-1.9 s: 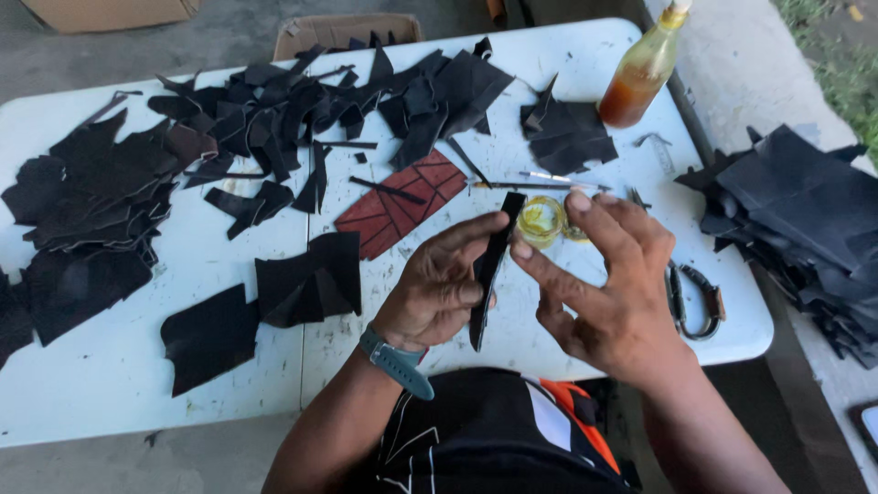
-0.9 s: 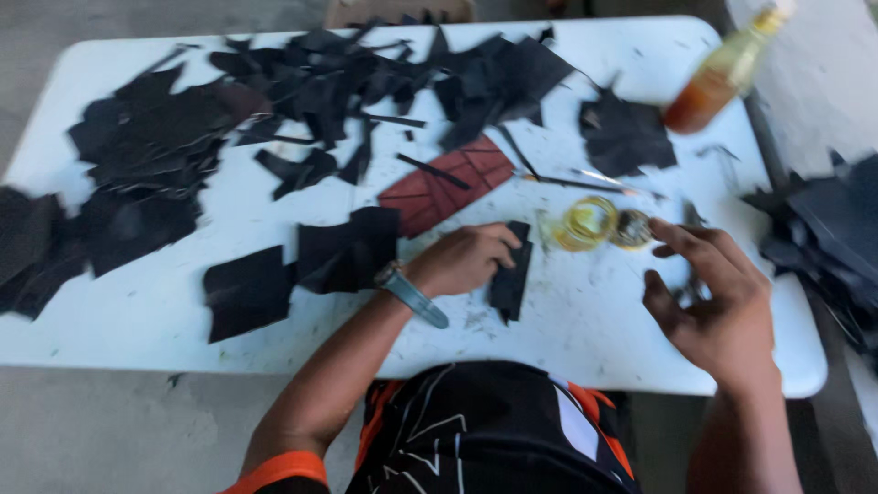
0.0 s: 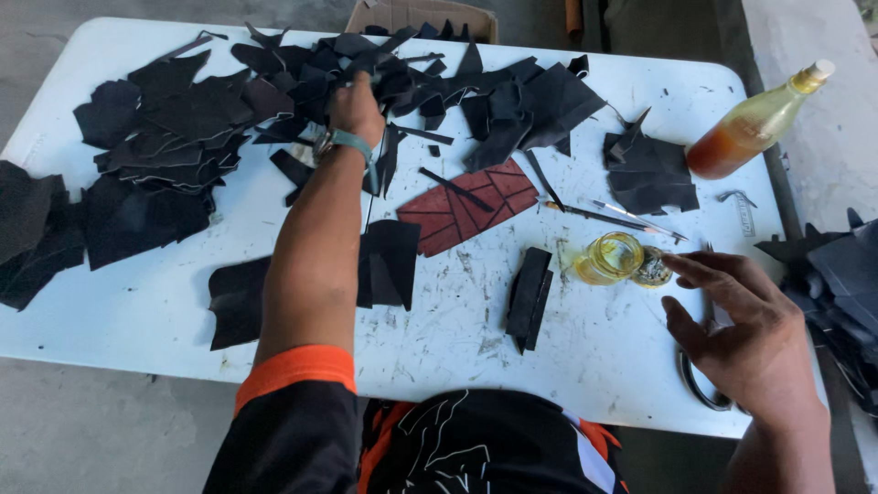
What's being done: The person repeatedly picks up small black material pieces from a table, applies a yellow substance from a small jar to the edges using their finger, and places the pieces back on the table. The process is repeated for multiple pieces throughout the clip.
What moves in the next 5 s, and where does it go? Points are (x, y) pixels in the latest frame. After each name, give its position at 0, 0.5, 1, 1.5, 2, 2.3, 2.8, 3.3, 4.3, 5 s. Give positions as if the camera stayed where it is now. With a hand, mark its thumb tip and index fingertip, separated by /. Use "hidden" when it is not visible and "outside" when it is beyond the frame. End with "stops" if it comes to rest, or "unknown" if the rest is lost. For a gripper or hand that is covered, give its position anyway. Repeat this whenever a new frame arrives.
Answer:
tapered black material piece: (354, 77) (455, 158) (560, 265) (531, 283) (520, 285) (530, 303) (542, 320) (536, 312) (531, 310) (515, 292)
left hand: (375, 105)/(366, 75) (450, 211)/(449, 160) (538, 321)/(540, 256) (537, 287)/(548, 261) (519, 256)/(521, 241) (549, 270)/(561, 254) (565, 286)/(579, 272) (557, 271)/(572, 261) (551, 268)/(561, 253) (505, 286)/(504, 260)
right hand: (670, 310)/(673, 266) (591, 262)/(632, 196) (600, 237)/(630, 169) (615, 276)/(619, 226) (634, 299)/(607, 262) (669, 378)/(652, 313) (630, 362)/(622, 293) (613, 395)/(594, 342) (599, 373)/(586, 337) (631, 302)/(599, 270)

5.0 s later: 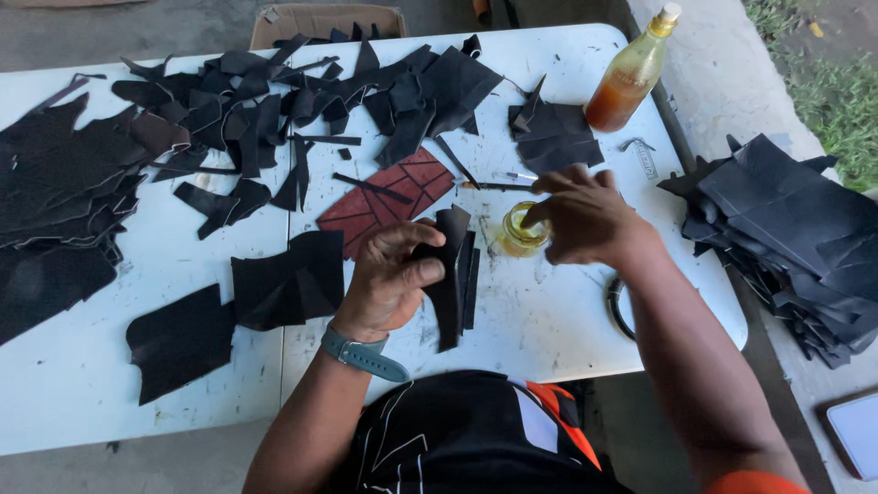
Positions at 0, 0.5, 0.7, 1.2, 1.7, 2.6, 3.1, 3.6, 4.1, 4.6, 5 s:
tapered black material piece: (444, 268) (475, 256) (475, 257) (480, 229) (475, 245) (477, 247) (485, 254) (480, 240) (474, 240) (448, 222) (438, 222)
left hand: (434, 264)/(428, 239) (472, 269)/(474, 233) (470, 271)/(471, 234) (484, 262)/(457, 193) (470, 263)/(480, 204) (471, 286)/(489, 199) (474, 293)/(489, 225) (471, 283)/(484, 212) (465, 278)/(477, 208) (449, 236)/(443, 197) (443, 220)/(413, 184)
right hand: (561, 255)/(528, 231) (542, 335)/(514, 263) (540, 334)/(511, 280) (506, 287)/(553, 206) (526, 353)/(504, 280) (503, 371)/(487, 329) (524, 313)/(516, 253) (507, 329)/(497, 290) (501, 344)/(485, 297) (486, 295)/(543, 216) (464, 296)/(535, 198)

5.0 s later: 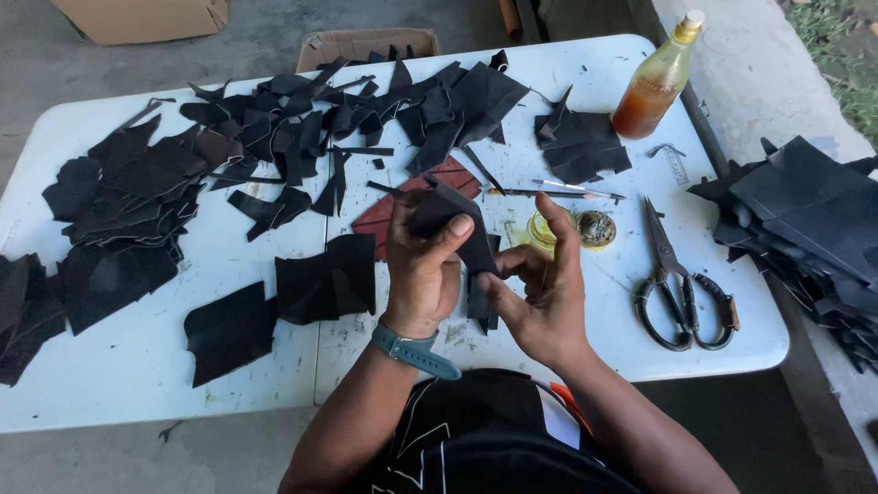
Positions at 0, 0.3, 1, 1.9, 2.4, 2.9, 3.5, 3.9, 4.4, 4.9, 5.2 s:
tapered black material piece: (458, 225) (471, 253) (480, 252) (472, 246) (477, 270) (476, 274) (450, 279) (447, 272) stops
wide triangular black material piece: (298, 148) (298, 148) (298, 148) (298, 148) (298, 148) (298, 148) (298, 148) (298, 148) (296, 136) (310, 141) (360, 150)
left hand: (462, 222)/(434, 190) (463, 226)/(451, 196) (480, 243)/(474, 211) (474, 254)/(463, 209) (463, 273)/(470, 275) (455, 287)/(466, 286) (437, 315)/(463, 303) (342, 221)/(341, 214) (306, 160)/(297, 155) (293, 129)/(252, 93) (349, 143)/(337, 108)
right hand: (481, 295)/(549, 201) (490, 325)/(533, 234) (511, 328)/(537, 236) (568, 253)/(579, 186) (603, 268)/(629, 201) (590, 273)/(612, 216) (492, 350)/(505, 263) (510, 338)/(521, 258) (575, 264)/(562, 219) (571, 273)/(566, 244) (598, 271)/(593, 215)

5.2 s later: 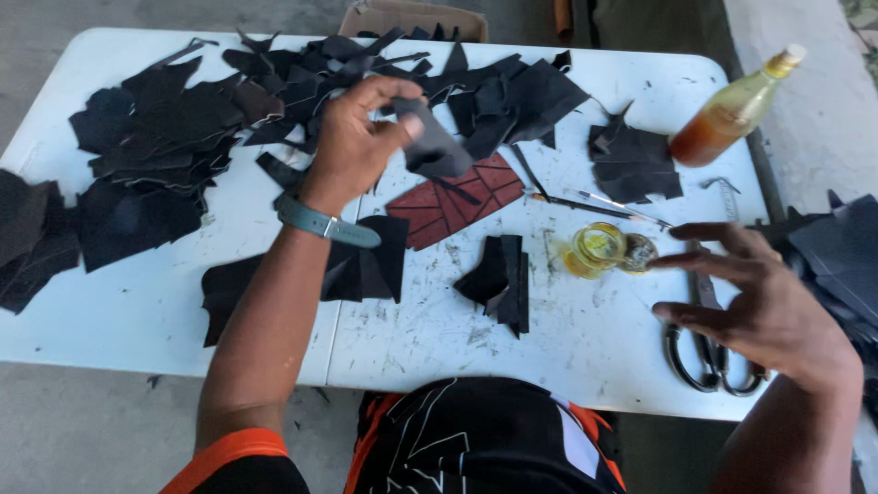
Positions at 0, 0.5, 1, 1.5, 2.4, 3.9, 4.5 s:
wide triangular black material piece: (432, 143) (589, 230) (579, 245) (577, 254) (579, 288) (770, 325) (710, 337)
large black-handled scissors: (707, 305) (707, 305) (707, 305) (707, 305) (707, 305) (766, 348) (741, 331)
left hand: (418, 132)/(417, 94) (560, 258)/(583, 172) (558, 284)/(596, 199) (536, 244)/(567, 188) (527, 315)/(514, 231) (758, 289)/(785, 256) (699, 302)/(718, 267)
right hand: (654, 316)/(660, 257) (609, 253)/(667, 195) (594, 273)/(655, 214) (563, 293)/(640, 222) (594, 263)/(629, 155) (691, 362)/(796, 290) (705, 341)/(818, 302)

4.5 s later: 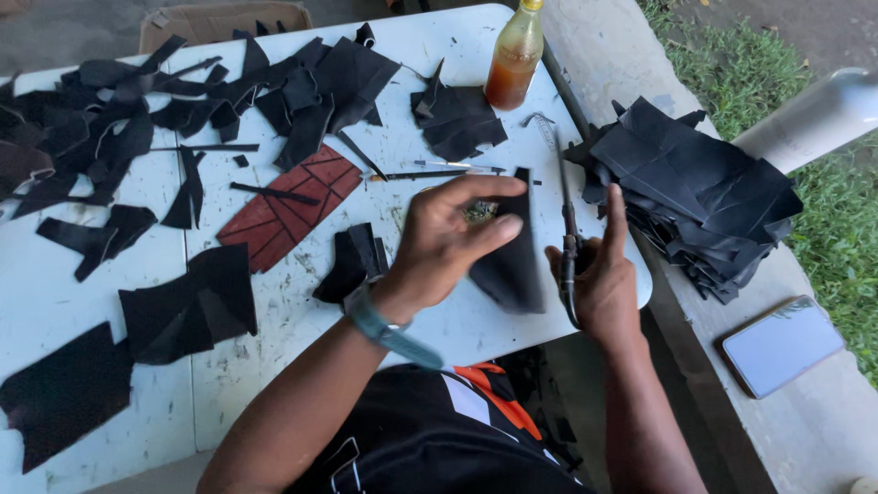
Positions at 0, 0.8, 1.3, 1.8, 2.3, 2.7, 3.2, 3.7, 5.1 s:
wide triangular black material piece: (512, 258) (402, 298) (402, 296) (342, 303) (358, 288) (397, 293) (391, 286) (388, 274) (381, 223)
large black-handled scissors: (571, 240) (541, 257) stops
left hand: (514, 227)/(520, 190) (415, 269)/(428, 220) (409, 260)/(420, 217) (344, 285)/(343, 243) (362, 267)/(365, 223) (405, 274)/(417, 224) (400, 262)/(412, 214) (395, 248)/(406, 202) (395, 246)/(386, 207)
right hand: (553, 258)/(624, 194) (477, 315)/(457, 240) (455, 322)/(438, 268) (474, 249)/(451, 227) (507, 262)/(469, 223) (487, 314)/(446, 233) (467, 322)/(428, 263) (446, 321)/(401, 285) (445, 307)/(430, 227)

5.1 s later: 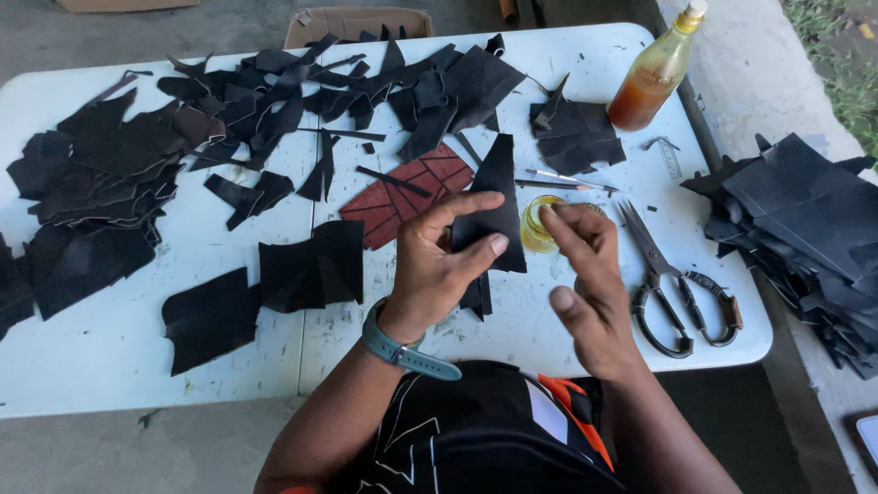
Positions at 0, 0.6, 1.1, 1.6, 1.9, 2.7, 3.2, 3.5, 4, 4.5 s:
wide triangular black material piece: (491, 217) (479, 216) (484, 229) (468, 231) (455, 221) (473, 230) (476, 240) (473, 230) (487, 248) (491, 256)
left hand: (501, 241)/(498, 202) (486, 254)/(484, 186) (485, 260)/(492, 191) (472, 259)/(475, 197) (456, 253)/(455, 197) (471, 255)/(478, 199) (473, 262)/(483, 206) (467, 255)/(479, 197) (470, 279)/(491, 210) (476, 292)/(501, 217)
right hand: (550, 304)/(540, 226) (526, 322)/(509, 250) (531, 333)/(514, 289) (559, 268)/(549, 227) (562, 247)/(556, 230) (523, 309)/(490, 271) (537, 278)/(510, 226) (515, 350)/(477, 319) (544, 282)/(515, 235) (563, 260)/(558, 185)

